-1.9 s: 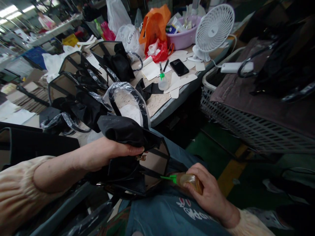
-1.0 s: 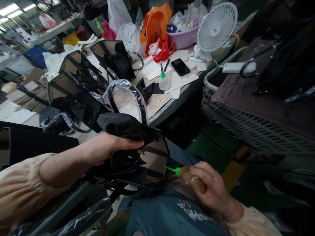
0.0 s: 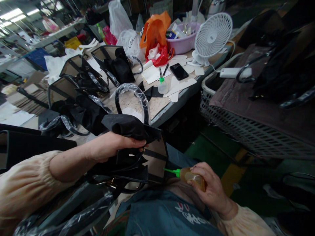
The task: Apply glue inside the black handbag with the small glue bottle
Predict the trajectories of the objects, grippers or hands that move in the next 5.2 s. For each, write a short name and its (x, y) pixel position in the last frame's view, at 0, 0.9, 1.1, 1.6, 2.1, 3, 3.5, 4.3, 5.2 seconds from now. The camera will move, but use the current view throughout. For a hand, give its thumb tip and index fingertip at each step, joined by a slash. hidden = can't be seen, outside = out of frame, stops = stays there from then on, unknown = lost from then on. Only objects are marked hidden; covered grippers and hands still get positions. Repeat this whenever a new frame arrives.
black and tan handbag: (132, 159) (134, 157) (134, 157) (133, 159) (133, 157) (134, 154) stops
amber glue bottle with green nozzle: (190, 178) (191, 175) (189, 170) (189, 180) (188, 172) (190, 172) (188, 169) (188, 170) (188, 162)
left hand: (149, 142)/(146, 143) (151, 139)/(149, 142) (151, 141)/(149, 143) (152, 141)/(149, 142) (154, 135)/(152, 137) (156, 130)/(153, 134) stops
right hand: (190, 179)/(190, 172) (191, 177)/(191, 170) (190, 172)/(191, 165) (189, 180)/(189, 175) (189, 175)/(189, 168) (191, 175)/(191, 168) (194, 173)/(187, 171) (195, 173)/(187, 172) (196, 167)/(187, 166)

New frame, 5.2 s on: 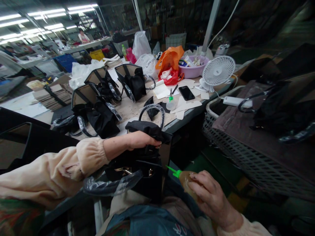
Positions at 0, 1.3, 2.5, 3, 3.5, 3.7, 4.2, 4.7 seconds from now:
amber glue bottle with green nozzle: (189, 182) (190, 175) (190, 178) (189, 186) (188, 185) (193, 179) (200, 155) (203, 155)
right hand: (197, 188)/(188, 185) (194, 180)/(190, 177) (190, 183)/(188, 179) (190, 189)/(188, 185) (189, 189)/(188, 184) (194, 183)/(194, 177) (199, 159)/(203, 153) (200, 160)/(203, 155)

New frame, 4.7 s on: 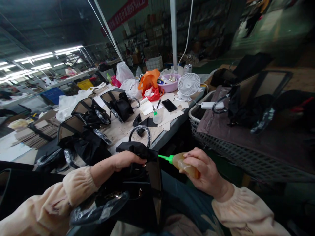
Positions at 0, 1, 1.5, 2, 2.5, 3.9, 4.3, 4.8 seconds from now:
amber glue bottle with green nozzle: (184, 164) (185, 172) (182, 173) (182, 169) (182, 169) (184, 166) (184, 167) (184, 164)
right hand: (182, 169)/(183, 164) (182, 177)/(183, 171) (181, 178)/(181, 173) (180, 173)/(180, 168) (181, 175)/(181, 169) (183, 156)/(184, 158) stops

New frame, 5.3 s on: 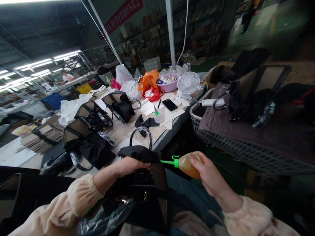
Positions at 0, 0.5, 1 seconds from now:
black and tan handbag: (135, 189) (133, 190) (129, 196)
amber glue bottle with green nozzle: (189, 165) (193, 169) (185, 182)
right hand: (187, 154)/(188, 156) (192, 161)/(193, 161) (185, 182)/(187, 178)

